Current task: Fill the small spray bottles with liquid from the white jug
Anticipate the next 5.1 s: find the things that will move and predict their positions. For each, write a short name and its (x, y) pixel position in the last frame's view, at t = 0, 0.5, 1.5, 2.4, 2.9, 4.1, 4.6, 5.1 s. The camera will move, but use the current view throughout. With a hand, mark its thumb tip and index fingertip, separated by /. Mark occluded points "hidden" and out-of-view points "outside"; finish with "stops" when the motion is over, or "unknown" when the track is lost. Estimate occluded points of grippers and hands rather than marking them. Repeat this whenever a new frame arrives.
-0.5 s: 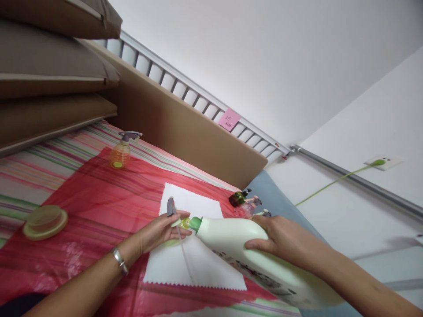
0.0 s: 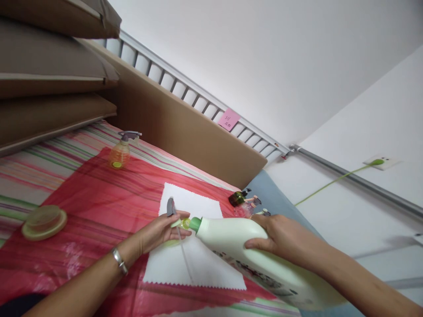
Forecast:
white jug with green spout: (255, 259) (256, 258) (257, 258) (258, 257) (259, 256) (259, 256) (260, 258) (245, 261)
right hand: (246, 241)/(258, 237) (247, 240)/(258, 236) (247, 241)/(258, 234) (246, 239)/(257, 233) (246, 238)/(259, 233) (245, 238)/(258, 233) (245, 239)/(257, 233) (246, 239)/(248, 239)

